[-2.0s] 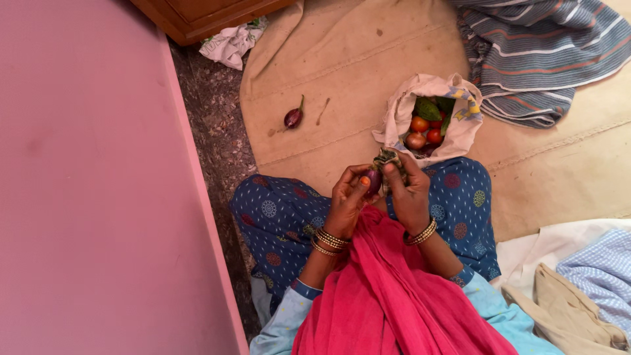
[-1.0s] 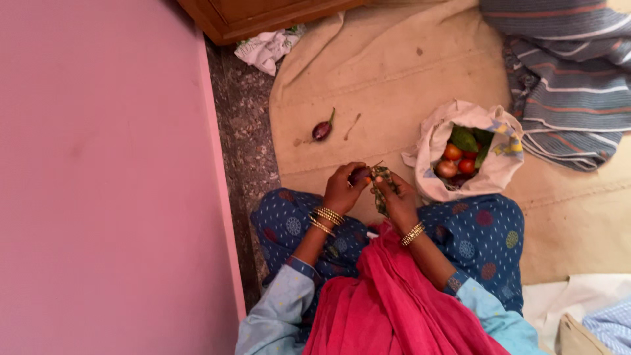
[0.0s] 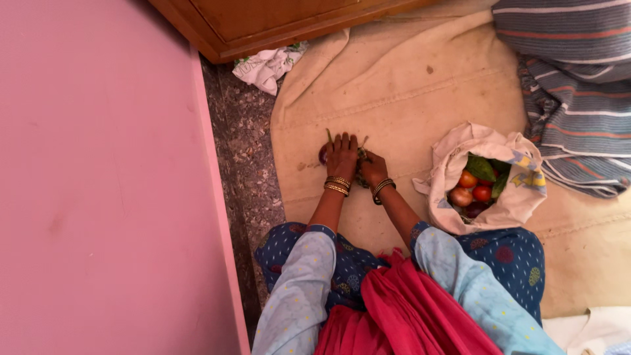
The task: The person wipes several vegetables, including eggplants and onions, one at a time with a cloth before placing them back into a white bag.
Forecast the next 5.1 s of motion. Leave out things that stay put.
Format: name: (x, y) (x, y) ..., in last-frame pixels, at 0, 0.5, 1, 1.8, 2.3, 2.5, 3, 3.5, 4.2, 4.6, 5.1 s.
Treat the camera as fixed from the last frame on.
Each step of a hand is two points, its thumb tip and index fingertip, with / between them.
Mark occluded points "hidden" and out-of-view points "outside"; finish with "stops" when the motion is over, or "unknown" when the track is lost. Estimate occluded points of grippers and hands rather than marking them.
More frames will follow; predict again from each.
small purple eggplant: (351, 162) (344, 141) stops
green checked cloth: (361, 166) hidden hidden hidden (469, 241) (422, 230) (408, 234) (418, 239) (417, 251) (426, 257) (417, 285)
onion: (460, 196) (460, 196) (460, 196) (444, 226) (433, 247) (396, 231) hidden hidden (400, 258) (407, 265) (392, 241)
left hand: (352, 152)/(352, 134) (390, 201)/(393, 187) (434, 231)/(449, 211) (486, 195)/(481, 182) (424, 237)/(429, 234) (394, 230)/(395, 225) (404, 241)/(400, 226) (410, 246)/(409, 232) (397, 255)/(411, 257) (405, 260)/(423, 256) (374, 245)/(398, 242)
right hand: (360, 158)/(355, 153) (389, 216)/(386, 209) (436, 233)/(435, 220) (495, 197)/(498, 184) (470, 240)/(466, 233) (425, 223)/(421, 219) (408, 226)/(404, 219) (422, 229)/(417, 224) (417, 260)/(416, 237) (430, 267)/(426, 239) (425, 287)/(421, 271)

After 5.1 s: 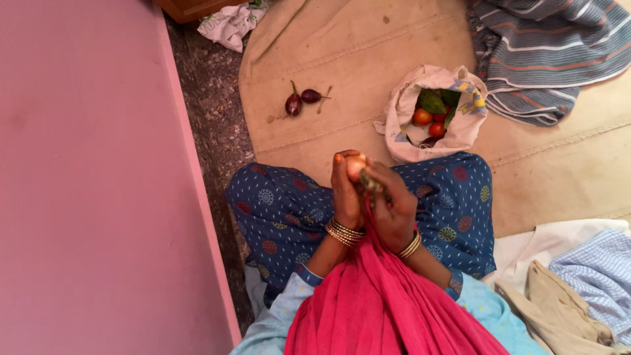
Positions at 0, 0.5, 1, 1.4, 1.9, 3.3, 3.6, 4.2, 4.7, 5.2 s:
green checked cloth: (370, 181) (368, 165) (389, 153) (371, 177) (364, 187) (403, 171) (414, 161) (409, 160) (404, 174) (397, 177)
onion: (357, 167) (358, 167) (380, 173) (367, 163) (366, 162) (388, 161) (403, 174) (399, 171) (389, 166) (385, 164)
left hand: (335, 158)/(357, 156) (341, 158)/(359, 149) (367, 169)/(379, 153) (350, 161)/(362, 147) (343, 156)/(355, 143) (382, 166)/(387, 146) (395, 176)/(399, 153) (388, 174)/(393, 152) (374, 170)/(383, 151) (373, 167)/(382, 148)
right hand: (376, 183)/(372, 168) (381, 173)/(380, 157) (404, 159)/(395, 142) (383, 186)/(370, 174) (379, 200)/(363, 185) (420, 179)/(406, 169) (428, 165)/(416, 153) (427, 167)/(412, 153) (418, 189)/(402, 176) (410, 191)/(393, 180)

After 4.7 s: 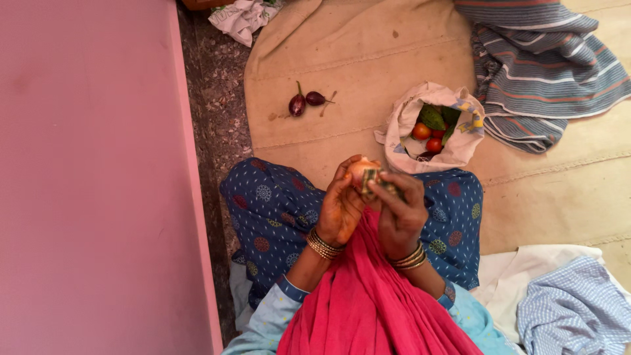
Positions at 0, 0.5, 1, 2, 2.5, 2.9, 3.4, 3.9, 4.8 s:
green checked cloth: (374, 182) (367, 185) (368, 183) (377, 185) (370, 184) (374, 179) (365, 184) (368, 179) (355, 188)
onion: (362, 174) (358, 171) (362, 171) (371, 174) (365, 175) (362, 188) (369, 174) (354, 168) (356, 166)
left hand: (347, 175)/(358, 159) (346, 172)/(358, 155) (349, 172)/(361, 157) (366, 185)/(372, 158) (355, 181)/(360, 154) (355, 190)/(363, 163) (354, 180)/(367, 160) (342, 164)/(349, 151) (332, 161)/(354, 152)
right hand: (386, 199)/(372, 184) (378, 200)/(362, 187) (383, 194)/(369, 184) (387, 200)/(375, 190) (386, 201)/(368, 186) (395, 187)/(377, 174) (381, 205)/(364, 189) (382, 188)/(370, 174) (369, 204)/(354, 192)

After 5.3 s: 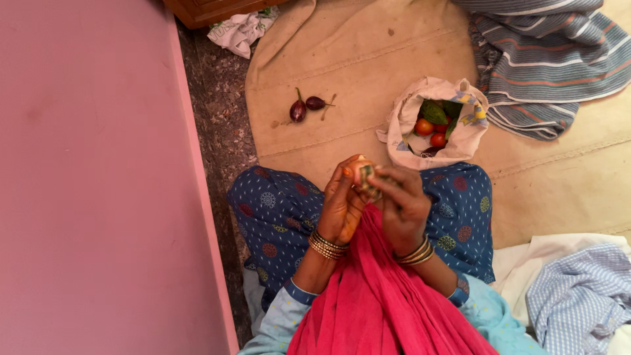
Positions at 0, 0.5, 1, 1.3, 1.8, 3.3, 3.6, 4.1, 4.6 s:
green checked cloth: (367, 177) (373, 176) (371, 182) (376, 174) (386, 170) (368, 185) (377, 173) (370, 190) (378, 184)
onion: (360, 173) (365, 177) (368, 168) (363, 171) (372, 177) (364, 169) (366, 175) (365, 167) (373, 176)
left hand: (343, 170)/(358, 157) (353, 173)/(365, 160) (354, 170)/(367, 153) (357, 172)/(367, 153) (363, 178)/(371, 158) (351, 171)/(362, 152) (358, 176)/(372, 156) (343, 165)/(362, 150) (369, 188)/(371, 157)
right hand: (386, 187)/(375, 174) (390, 183)/(378, 171) (389, 189)/(376, 182) (389, 181)/(381, 169) (396, 173)/(385, 161) (388, 198)/(371, 186) (393, 185)/(381, 175) (383, 204)/(370, 196) (394, 195)/(380, 187)

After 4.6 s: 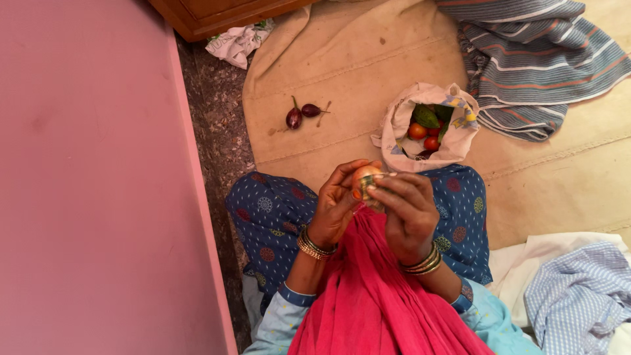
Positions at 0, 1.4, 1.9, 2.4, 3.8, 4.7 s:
green checked cloth: (371, 186) (387, 179) (380, 170) (365, 180) (359, 192) (369, 183)
onion: (366, 178) (366, 177) (370, 180) (365, 170) (343, 190) (362, 188)
left hand: (362, 191)/(364, 161) (348, 176)/(360, 161) (358, 178)/(368, 161) (343, 171)/(357, 162) (312, 174)/(345, 175) (345, 168)/(370, 177)
right hand: (387, 197)/(372, 189) (396, 180)/(388, 169) (397, 178)/(384, 166) (381, 198)/(364, 187) (372, 200)/(359, 184) (386, 189)/(372, 176)

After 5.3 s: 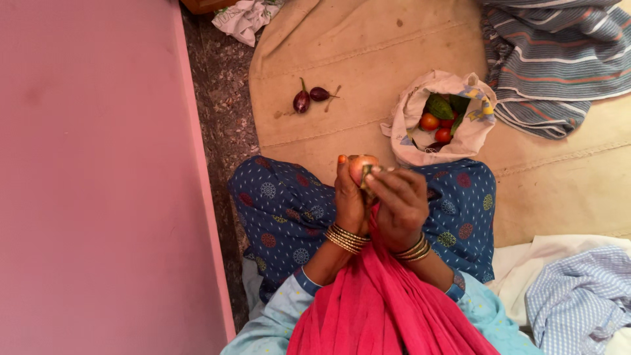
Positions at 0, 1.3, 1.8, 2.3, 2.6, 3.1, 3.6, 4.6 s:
green checked cloth: (368, 176) (368, 182) (367, 175) (367, 176) (361, 191) (366, 183) (361, 188) (373, 180)
right hand: (383, 192)/(368, 178) (378, 196)/(369, 188) (384, 191)/(369, 181) (383, 191)/(368, 183) (378, 200)/(363, 191) (380, 190)/(370, 181) (379, 194)/(365, 186) (392, 188)/(379, 178)

